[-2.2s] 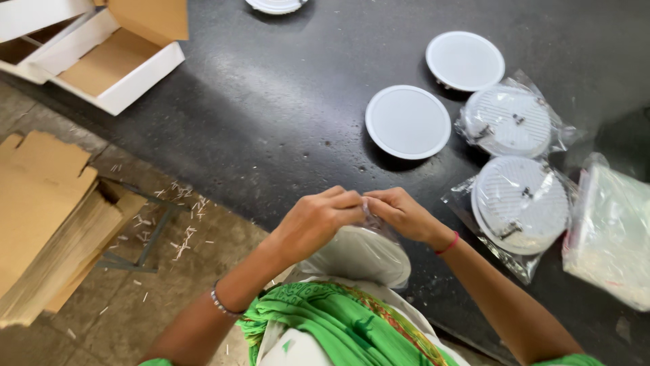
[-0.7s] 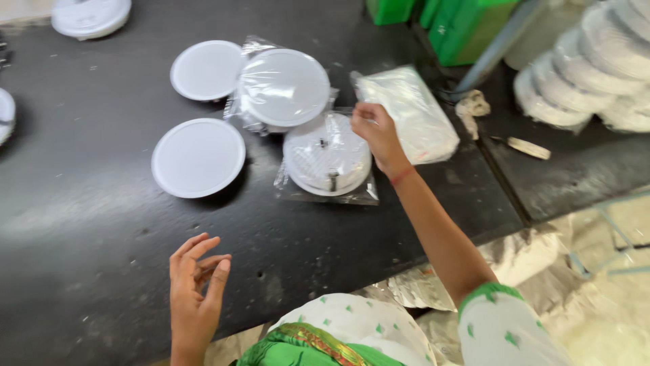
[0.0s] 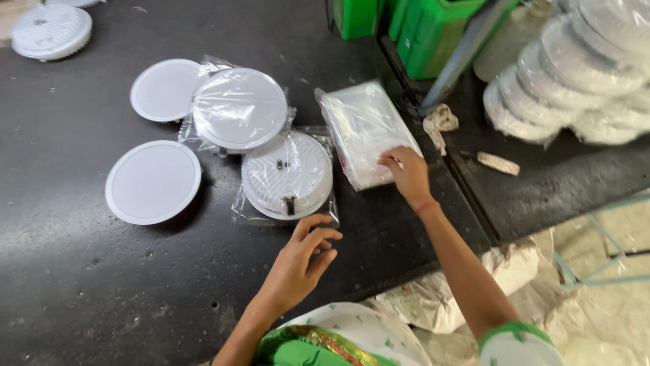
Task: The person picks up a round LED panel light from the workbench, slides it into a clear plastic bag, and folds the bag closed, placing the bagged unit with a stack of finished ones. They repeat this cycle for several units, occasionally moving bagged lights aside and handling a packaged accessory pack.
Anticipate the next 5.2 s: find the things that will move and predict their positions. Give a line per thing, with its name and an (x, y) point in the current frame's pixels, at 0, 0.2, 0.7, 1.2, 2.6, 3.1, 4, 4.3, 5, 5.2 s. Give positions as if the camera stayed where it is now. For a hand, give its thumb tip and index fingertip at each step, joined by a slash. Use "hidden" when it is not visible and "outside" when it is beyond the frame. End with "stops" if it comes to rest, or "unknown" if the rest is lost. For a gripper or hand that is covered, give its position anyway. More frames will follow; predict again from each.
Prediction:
round white LED panel light: (153, 182) (153, 182) (153, 182) (153, 182) (153, 182) (153, 182) (148, 178) (205, 211) (138, 293) (147, 297)
clear plastic bag: (371, 137) (371, 151) (280, 242) (224, 288) (82, 343) outside (24, 311) (34, 305) (50, 349) outside
left hand: (333, 254)/(337, 237) (338, 244)/(317, 200) (279, 230)/(258, 221) (144, 269)/(131, 270) outside outside (93, 324)/(79, 288) (120, 313)/(98, 276) (153, 335)/(131, 284) (140, 332)/(107, 286)
right hand: (382, 160)/(383, 157) (371, 182)/(363, 178) (304, 205)/(305, 195) (243, 210)/(241, 202) (74, 253)/(68, 254) outside (190, 182)/(165, 179) (217, 160)/(213, 165) (180, 275)/(170, 264) (183, 267)/(173, 262)

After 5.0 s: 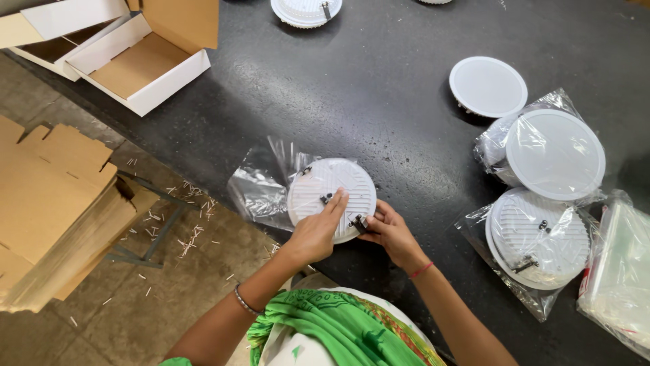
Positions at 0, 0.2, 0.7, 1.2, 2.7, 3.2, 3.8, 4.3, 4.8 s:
round white LED panel light: (332, 199) (333, 207) (398, 190) (369, 175) (385, 261) (381, 265) (379, 271) (381, 274) (386, 271)
clear plastic bag: (276, 185) (275, 205) (377, 172) (361, 180) (385, 245) (381, 253) (378, 264) (381, 267) (385, 266)
left hand: (323, 237)/(342, 193) (325, 229)/(342, 184) (360, 235)/(394, 207) (345, 257)/(387, 239) (365, 193)/(372, 206) (385, 198)/(378, 195) (440, 265)/(412, 231) (390, 225)/(387, 219) (373, 230)/(392, 229)
right hand: (368, 217)/(364, 201) (374, 214)/(366, 202) (426, 220)/(421, 212) (401, 194)/(397, 185) (415, 226)/(399, 216) (406, 236)/(395, 222) (398, 233)/(392, 225) (398, 224)/(392, 231) (402, 242)/(392, 231)

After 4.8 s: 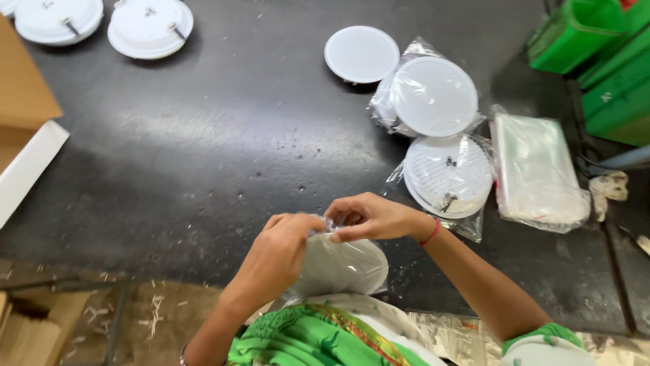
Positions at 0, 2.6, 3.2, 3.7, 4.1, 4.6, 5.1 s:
round white LED panel light: (337, 264) (438, 94) stops
round white LED panel light: (362, 54) hidden (311, 189) stops
clear plastic bag: (337, 258) (437, 93) stops
right hand: (335, 234)/(325, 226) (418, 220)/(420, 215) (536, 209)/(537, 201) (518, 190)/(521, 192) (526, 185)/(527, 188) (522, 183)/(529, 185) (535, 183)/(537, 187)

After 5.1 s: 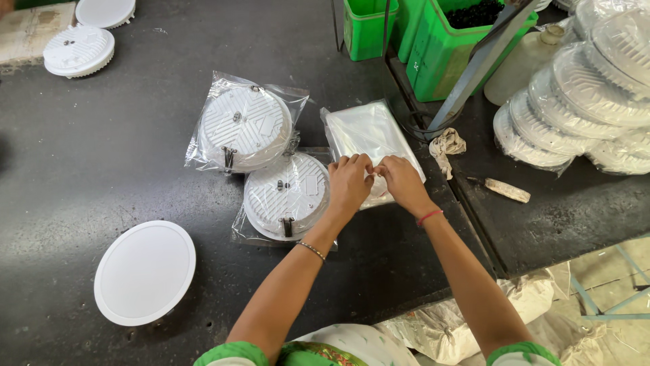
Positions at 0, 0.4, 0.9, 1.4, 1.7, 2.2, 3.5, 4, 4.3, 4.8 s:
clear plastic bag: hidden hidden (369, 146) (369, 149) (379, 162) (473, 225) (196, 302) (127, 333) outside outside
left hand: (371, 177)/(368, 168) (366, 179)/(365, 166) (377, 178)/(381, 169) (369, 177)/(374, 170) (367, 173)/(373, 168) (370, 182)/(376, 167) (107, 260)/(115, 260) outside/(12, 327) outside outside/(22, 351)
right hand: (379, 169)/(384, 172) (384, 189)/(387, 176) (386, 178)/(395, 177) (397, 176)/(398, 174) (404, 189)/(401, 193) (563, 181)/(558, 182) (243, 197)/(237, 198) (97, 235)/(99, 240) outside (138, 290)/(81, 293)

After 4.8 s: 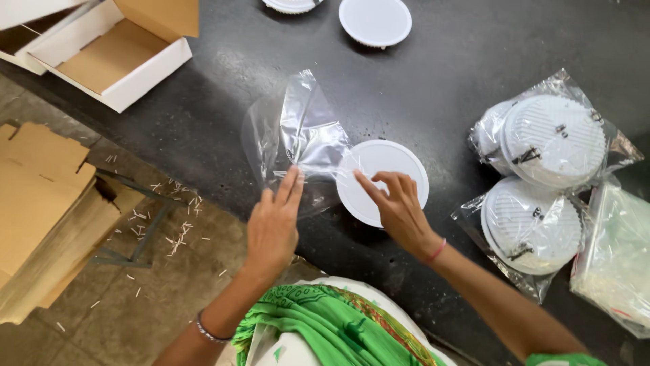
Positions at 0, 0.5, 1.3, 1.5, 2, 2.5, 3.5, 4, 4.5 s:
round white LED panel light: (382, 183) (396, 175) (379, 211) (346, 208) (328, 210) (383, 190) (360, 168) (380, 222) (374, 257)
clear plastic bag: (297, 142) (293, 152) (305, 172) (285, 163) (274, 186) (358, 173) (356, 176) (388, 204) (375, 246)
left hand: (285, 208)/(298, 173) (307, 200)/(322, 167) (331, 226)/(346, 187) (315, 224)/(326, 187) (323, 223)/(342, 187) (371, 235)/(400, 213) (355, 214)/(374, 197) (351, 176)/(362, 184) (357, 202)/(359, 202)
right hand: (379, 197)/(359, 169) (399, 210)/(398, 189) (423, 213)/(410, 212) (390, 215)/(379, 208) (374, 213)/(365, 207) (418, 218)/(411, 209) (389, 194)/(385, 185) (490, 186)/(473, 177) (399, 229)/(384, 217)

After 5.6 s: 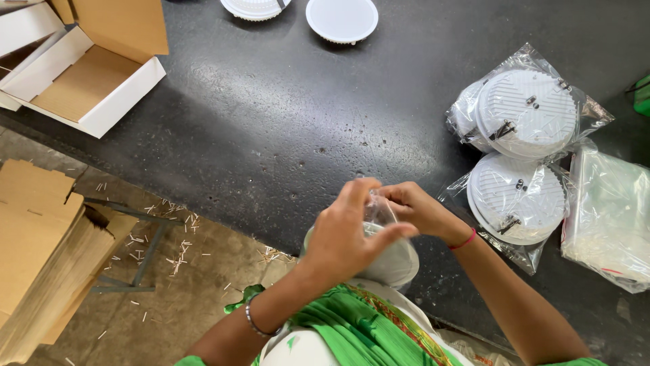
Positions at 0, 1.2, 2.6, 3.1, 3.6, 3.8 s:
round white LED panel light: (526, 112) (526, 112) (541, 97) (566, 100) stops
round white LED panel light: (371, 254) (385, 251) (531, 183) (551, 189) stops
clear plastic bag: (528, 109) (528, 109) (541, 95) (566, 98) stops
clear plastic bag: (374, 242) (387, 247) (531, 186) (551, 191) stops
left hand: (396, 222)/(374, 194) (359, 224)/(380, 213) (485, 124)/(526, 111) (484, 118)/(533, 103) (604, 257)/(648, 257) (623, 279)/outside
right hand: (377, 205)/(370, 207) (385, 214)/(381, 211) (575, 195)/(566, 200) (645, 268)/(640, 264) (619, 255)/(636, 249) outside

